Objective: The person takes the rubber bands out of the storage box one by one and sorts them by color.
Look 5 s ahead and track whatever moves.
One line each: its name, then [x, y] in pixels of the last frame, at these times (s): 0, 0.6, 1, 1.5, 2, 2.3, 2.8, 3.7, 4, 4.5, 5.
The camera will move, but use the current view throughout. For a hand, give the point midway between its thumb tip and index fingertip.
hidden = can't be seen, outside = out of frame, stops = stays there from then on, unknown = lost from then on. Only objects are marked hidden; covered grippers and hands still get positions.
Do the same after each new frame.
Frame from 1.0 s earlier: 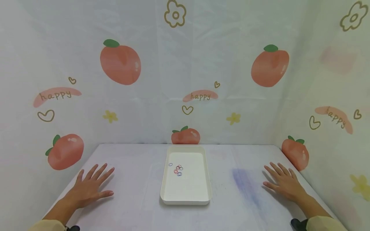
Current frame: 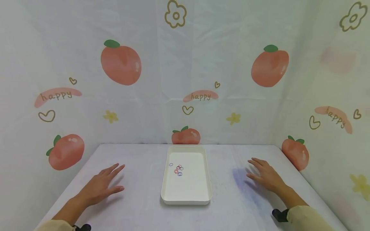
left hand: [120, 178] [131, 175] [143, 172] [152, 171] [158, 172] [160, 173] [163, 176] stops
right hand: [247, 170] [234, 164] [226, 162] [215, 158] [202, 157] [196, 157] [186, 160] [179, 164] [179, 166] stops

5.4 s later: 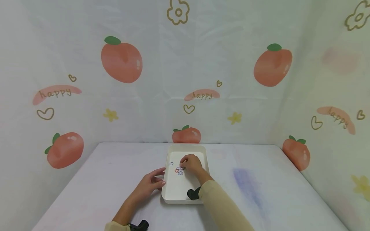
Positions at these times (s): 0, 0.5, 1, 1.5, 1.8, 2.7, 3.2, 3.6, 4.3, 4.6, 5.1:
red rubber band: [180, 166] [181, 166] [184, 166] [190, 161] [197, 160] [215, 163] stops
right hand: [179, 166] [180, 167] [182, 165] [187, 161] [195, 160] [214, 163] [215, 163] [214, 163] [213, 162] [213, 159] [209, 155]

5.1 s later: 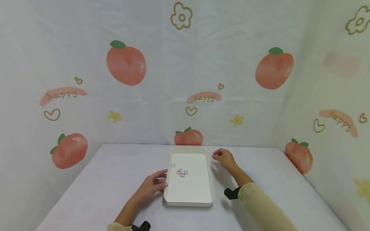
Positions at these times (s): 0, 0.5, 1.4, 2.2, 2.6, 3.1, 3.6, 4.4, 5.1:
red rubber band: [186, 172] [186, 172] [186, 172] [186, 172] [185, 172] [186, 172] [187, 169] [203, 161] [215, 163]
right hand: [211, 157] [204, 157] [189, 162] [184, 172] [183, 173] [183, 173] [185, 167] [201, 161] [213, 162]

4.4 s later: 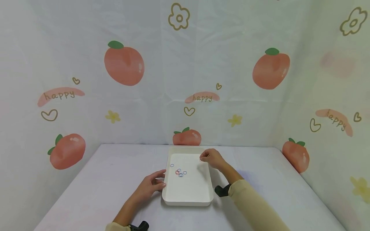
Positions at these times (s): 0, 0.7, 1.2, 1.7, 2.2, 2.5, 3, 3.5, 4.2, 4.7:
red rubber band: [201, 160] [213, 162] [219, 166] stops
right hand: [199, 161] [211, 162] [218, 167] [219, 166] [217, 165] [217, 165] [216, 157] [206, 153] [190, 158] [180, 162]

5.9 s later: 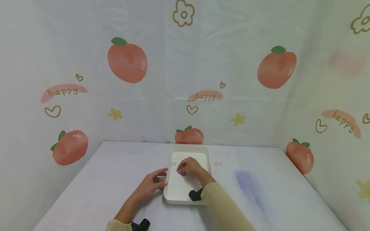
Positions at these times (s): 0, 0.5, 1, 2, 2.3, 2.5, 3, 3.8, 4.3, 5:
red rubber band: [179, 171] [179, 172] [180, 172] [180, 172] [180, 172] [180, 171] [182, 169] [193, 159] [206, 155] [220, 162]
right hand: [176, 173] [176, 173] [177, 173] [178, 173] [178, 172] [178, 172] [180, 168] [191, 159] [205, 156] [220, 162]

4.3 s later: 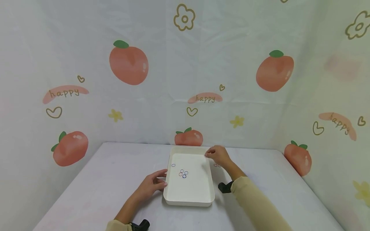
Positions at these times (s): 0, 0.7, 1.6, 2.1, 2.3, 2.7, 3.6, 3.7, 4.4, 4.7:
red rubber band: [206, 157] [220, 164] [224, 165] stops
right hand: [204, 157] [219, 163] [223, 167] [224, 165] [222, 160] [215, 155] [189, 158] [187, 160] [178, 173] [177, 174]

